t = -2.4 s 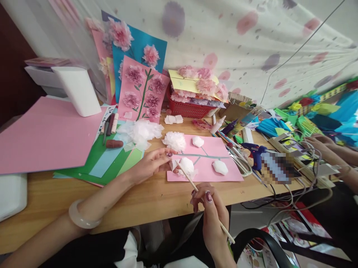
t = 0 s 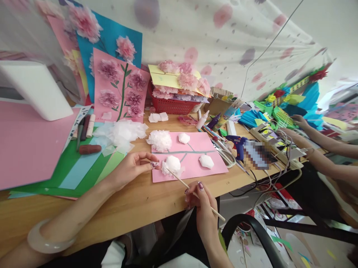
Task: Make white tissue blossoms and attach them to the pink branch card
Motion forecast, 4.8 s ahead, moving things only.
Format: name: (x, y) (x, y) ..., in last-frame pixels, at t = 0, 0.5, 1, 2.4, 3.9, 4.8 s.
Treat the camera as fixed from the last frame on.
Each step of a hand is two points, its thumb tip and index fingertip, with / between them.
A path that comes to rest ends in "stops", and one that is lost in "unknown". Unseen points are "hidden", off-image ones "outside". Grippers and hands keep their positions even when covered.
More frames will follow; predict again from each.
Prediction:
thin wooden stick: (195, 194) (192, 196) (203, 203) (184, 198) (215, 182) (208, 182)
small white tissue square: (157, 165) (165, 166) (166, 168) hidden hidden hidden
left hand: (159, 165)/(156, 162) (166, 166)/(163, 164) (167, 169)/(165, 166) (164, 177)/(162, 156) (140, 144)/(133, 154) (121, 146)/(118, 150)
right hand: (199, 183)/(190, 196) (195, 185)/(183, 197) (205, 190)/(193, 204) (182, 187)/(178, 197) (218, 175)/(215, 180) (210, 176)/(206, 179)

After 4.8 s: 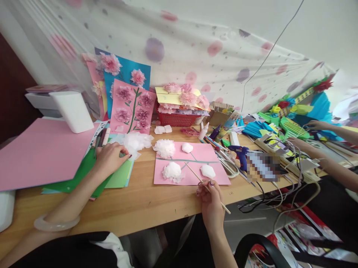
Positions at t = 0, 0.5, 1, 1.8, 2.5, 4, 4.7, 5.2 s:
thin wooden stick: (207, 188) hidden hidden (192, 196) (195, 194) (209, 193) (209, 194) (204, 193)
small white tissue square: (133, 156) (151, 161) (164, 173) (160, 174) (160, 177) (173, 172) stops
left hand: (129, 154)/(127, 157) (151, 161)/(148, 155) (163, 170)/(163, 165) (163, 166)/(164, 165) (162, 177)/(164, 165) (172, 170)/(170, 161) (169, 171)/(170, 160) (169, 171)/(172, 159)

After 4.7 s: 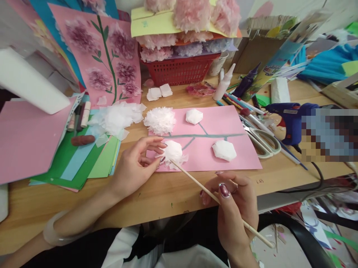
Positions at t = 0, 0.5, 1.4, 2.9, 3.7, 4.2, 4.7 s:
thin wooden stick: (220, 202) (209, 200) (187, 197) (210, 188) (187, 189) (188, 190) (192, 193)
small white tissue square: hidden hidden hidden hidden (143, 163) (139, 163) (139, 170)
left hand: (161, 157)/(161, 141) (160, 157)/(164, 140) (158, 169)/(159, 139) (95, 144)/(96, 131) (140, 162)/(146, 146) (139, 166)/(145, 147) (136, 172)/(149, 149)
right hand: (221, 186)/(219, 178) (208, 184)/(209, 171) (186, 182)/(176, 165) (216, 177)/(206, 171) (193, 180)/(186, 177) (194, 180)/(187, 177) (194, 181)/(189, 178)

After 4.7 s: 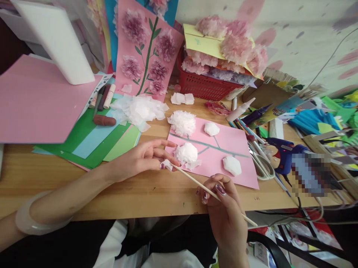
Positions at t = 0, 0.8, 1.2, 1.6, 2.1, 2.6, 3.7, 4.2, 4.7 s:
thin wooden stick: (215, 196) (224, 200) (222, 200) (225, 197) (224, 196) (218, 188) hidden hidden (259, 187)
small white tissue square: (167, 165) (181, 158) (187, 155) (184, 153) hidden hidden hidden hidden hidden
left hand: (167, 165)/(177, 148) (180, 155)/(177, 140) (191, 155)/(186, 140) (186, 155)/(184, 140) (177, 161)/(178, 138) (172, 160)/(180, 139) (121, 114)/(124, 115) (141, 110)/(139, 107) (151, 106)/(144, 106)
right hand: (218, 185)/(212, 183) (225, 187)/(223, 180) (218, 189)/(215, 179) (223, 186)/(222, 176) (222, 185)/(217, 172) (214, 179)/(206, 184) unknown

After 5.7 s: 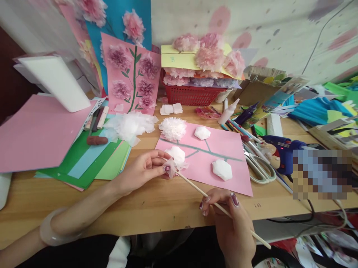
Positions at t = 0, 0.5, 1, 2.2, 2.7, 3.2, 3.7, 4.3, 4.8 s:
thin wooden stick: (222, 208) (213, 207) (215, 204) (209, 202) (201, 198) (185, 195) (211, 210) (214, 193) (216, 194)
small white tissue square: (170, 168) (167, 169) (166, 175) (171, 158) hidden hidden hidden hidden hidden
left hand: (173, 167)/(171, 160) (168, 167)/(170, 157) (167, 174)/(171, 157) (169, 158)/(167, 142) (159, 160)/(162, 140) (155, 161)/(162, 144) (153, 157)/(163, 145) (130, 122)/(131, 116) (140, 123)/(142, 126)
right hand: (231, 196)/(208, 204) (222, 194)/(199, 204) (223, 191)/(202, 203) (209, 187)/(192, 193) (199, 183)/(186, 190) (179, 176)/(174, 190) (208, 191)/(189, 194) (217, 188)/(202, 189) (221, 188)/(206, 194)

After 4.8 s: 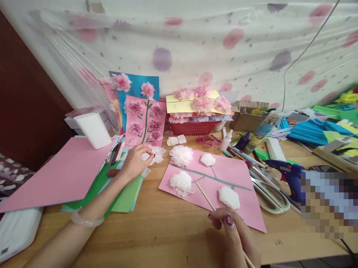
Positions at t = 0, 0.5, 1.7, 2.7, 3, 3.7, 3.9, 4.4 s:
thin wooden stick: (224, 223) (224, 223) (215, 228) (225, 225) (215, 224) (208, 222) (205, 217) (182, 170)
small white tissue square: hidden (148, 156) (171, 196) (178, 188) (178, 186) hidden hidden hidden
left hand: (151, 155)/(153, 157) (151, 153)/(154, 153) (171, 197)/(173, 192) (179, 189)/(176, 185) (180, 188)/(175, 185) (170, 186)/(170, 177) (167, 191)/(171, 170) (164, 192)/(172, 169)
right hand: (227, 216)/(215, 224) (229, 214)/(214, 221) (219, 214)/(207, 230) (221, 205)/(208, 217) (211, 208)/(199, 217) (203, 205)/(193, 213) (199, 195)/(190, 209) (179, 155)/(178, 177)

